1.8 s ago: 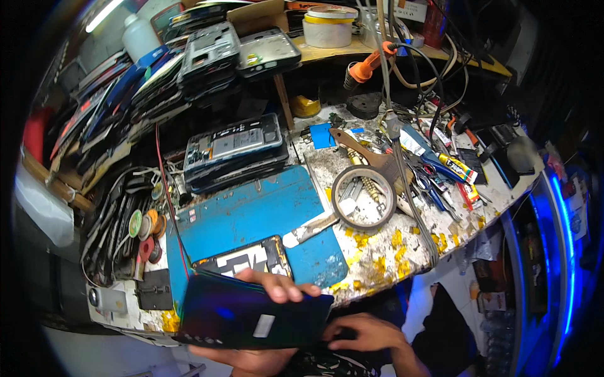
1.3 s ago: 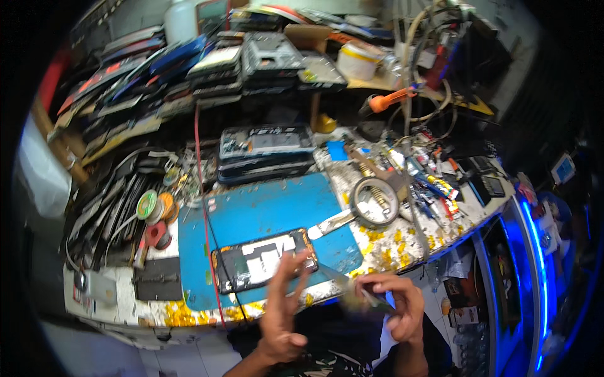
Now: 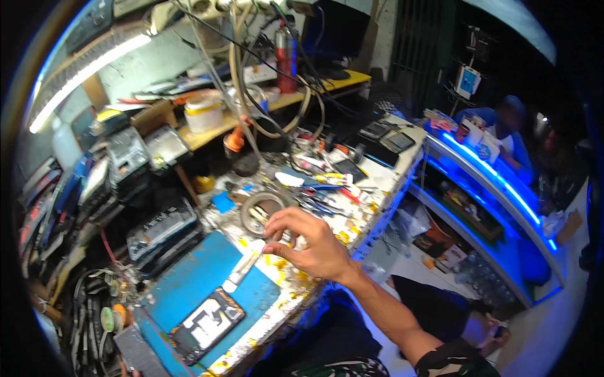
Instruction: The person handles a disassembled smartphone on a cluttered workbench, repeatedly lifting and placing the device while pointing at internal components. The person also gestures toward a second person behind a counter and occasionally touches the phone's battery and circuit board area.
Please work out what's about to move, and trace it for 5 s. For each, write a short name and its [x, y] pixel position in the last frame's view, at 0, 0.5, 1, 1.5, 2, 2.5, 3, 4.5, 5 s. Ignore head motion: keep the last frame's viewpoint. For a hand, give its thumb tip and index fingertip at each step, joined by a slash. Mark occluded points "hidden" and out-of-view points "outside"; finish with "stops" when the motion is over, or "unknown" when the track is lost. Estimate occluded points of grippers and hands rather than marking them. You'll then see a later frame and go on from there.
black Meetoo glue tube: hidden hidden hidden hidden hidden hidden [340, 196] [334, 321] [311, 339]
roll of dark tape: [265, 212] [265, 212] [265, 212] [265, 212] [243, 232] [237, 244] stops
worn metal utility knife: [243, 266] [243, 266] [243, 266] [247, 267] [249, 265] [261, 259] stops
left hand: [135, 372]/[124, 365] [140, 376]/[129, 371] outside/[174, 374] [201, 367]/[197, 364] [197, 368]/[194, 364] [194, 365]/[188, 362] [183, 370]/[180, 364] [286, 363]/[267, 351] [293, 354]/[284, 341]
right hand: [274, 246]/[278, 235] [263, 295]/[268, 287] [260, 294]/[258, 283] [252, 272]/[246, 258] [257, 263]/[255, 251] [327, 195]/[332, 188] [352, 190]/[357, 195] [324, 334]/[306, 321] [308, 336]/[284, 326]

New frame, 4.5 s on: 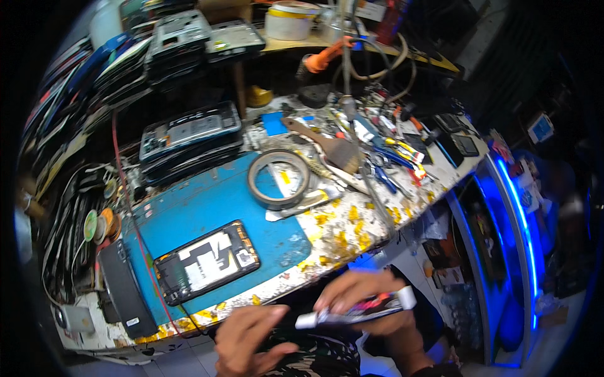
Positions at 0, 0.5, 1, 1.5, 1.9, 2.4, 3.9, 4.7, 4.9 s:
black Meetoo glue tube: [363, 309] [325, 319] [305, 321] [229, 335] [138, 295] [147, 263] [156, 238] stops
red and black test leads: [131, 217] [131, 217] [131, 217] [131, 217] [126, 236] [124, 222] stops
left hand: [286, 336]/[270, 317] [294, 325]/[292, 309] [292, 327]/[286, 310] [213, 343]/[205, 330] [155, 334]/[156, 316] [146, 308]/[162, 289] [199, 314]/[162, 253] [195, 310]/[163, 255] [194, 310]/[163, 255]
right hand: [344, 319]/[335, 300] [336, 322]/[300, 293] [324, 354]/[284, 297] [238, 291]/[206, 235] [260, 266]/[227, 217] [253, 267]/[221, 215] [255, 266]/[219, 218] [244, 281]/[192, 226] [243, 272]/[199, 213]

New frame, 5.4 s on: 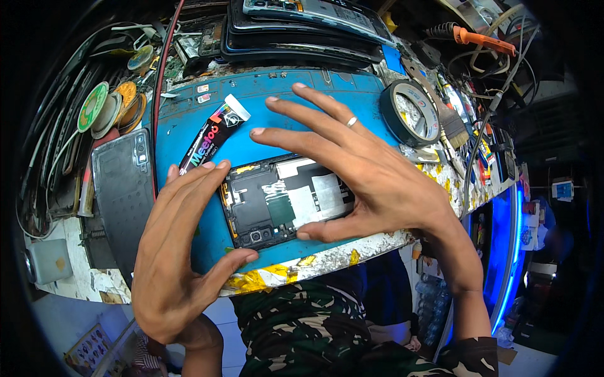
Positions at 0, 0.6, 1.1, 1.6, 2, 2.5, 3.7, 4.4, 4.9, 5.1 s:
left hand: [244, 256]/[223, 168] [244, 257]/[225, 169] [245, 258]/[227, 170] [243, 258]/[230, 168] [238, 252]/[229, 168] [231, 243]/[228, 169] [231, 242]/[231, 175] [227, 236]/[231, 170] [226, 236]/[232, 169] [221, 235]/[232, 171]
right hand: [321, 226]/[284, 130] [314, 222]/[277, 121] [309, 219]/[277, 113] [292, 228]/[248, 123] [292, 224]/[247, 124] [278, 230]/[233, 131] [282, 238]/[243, 132] [277, 226]/[254, 104] [274, 233]/[252, 106] [270, 244]/[239, 121]

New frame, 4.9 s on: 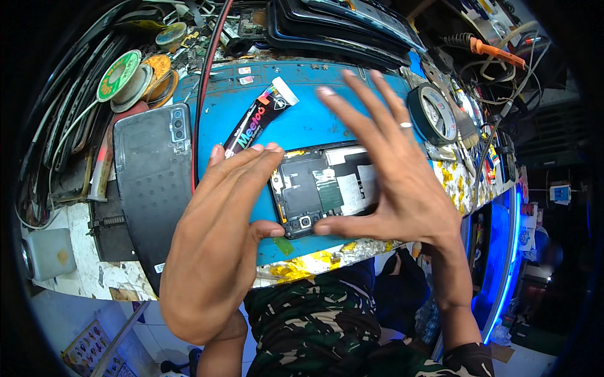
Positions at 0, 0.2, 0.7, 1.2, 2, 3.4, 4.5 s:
left hand: [263, 223]/[281, 153] [258, 223]/[281, 154] [265, 218]/[278, 155] [267, 222]/[274, 152] [272, 242]/[262, 155] [269, 243]/[242, 148] [269, 246]/[242, 150]
right hand: [310, 221]/[304, 92] [306, 232]/[293, 104] [301, 232]/[301, 126] [339, 219]/[371, 122] [363, 213]/[419, 124] [398, 200]/[448, 139] [395, 194]/[409, 103]

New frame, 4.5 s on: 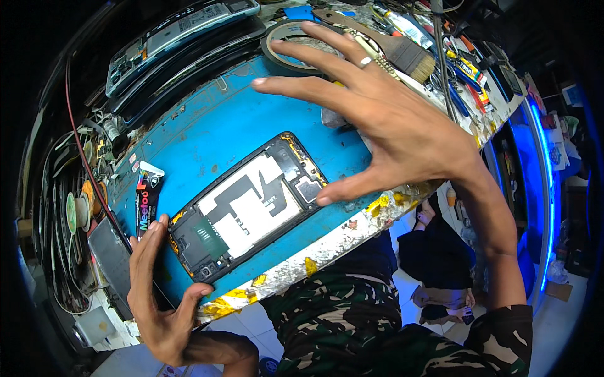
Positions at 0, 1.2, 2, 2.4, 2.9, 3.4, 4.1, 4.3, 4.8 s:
right hand: [324, 191]/[257, 91] [317, 195]/[247, 94] [311, 196]/[243, 95] [312, 196]/[244, 100] [302, 204]/[230, 99] [296, 207]/[228, 101] [292, 201]/[231, 96] [297, 205]/[236, 105] [317, 225]/[317, 214]

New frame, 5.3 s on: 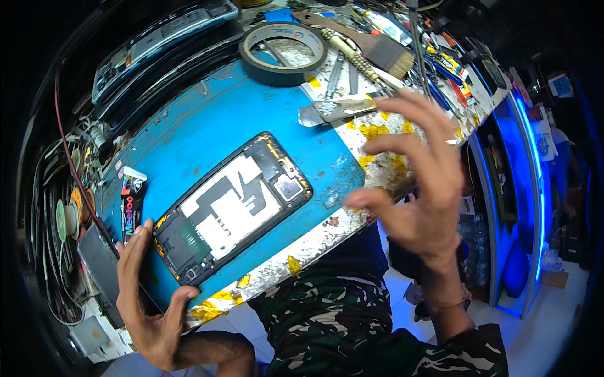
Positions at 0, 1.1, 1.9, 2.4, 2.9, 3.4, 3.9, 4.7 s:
left hand: [198, 287]/[140, 229] [202, 291]/[139, 231] [204, 288]/[140, 227] [193, 286]/[142, 228] [189, 284]/[139, 225] [196, 284]/[140, 226] [212, 292]/[140, 229] [271, 227]/[241, 166]
right hand: [342, 186]/[377, 153] [323, 211]/[319, 200] [313, 203]/[320, 194] [319, 187]/[327, 181] [274, 249]/[273, 243] [296, 302]/[293, 287] [344, 260]/[354, 249] [319, 170]/[327, 155]

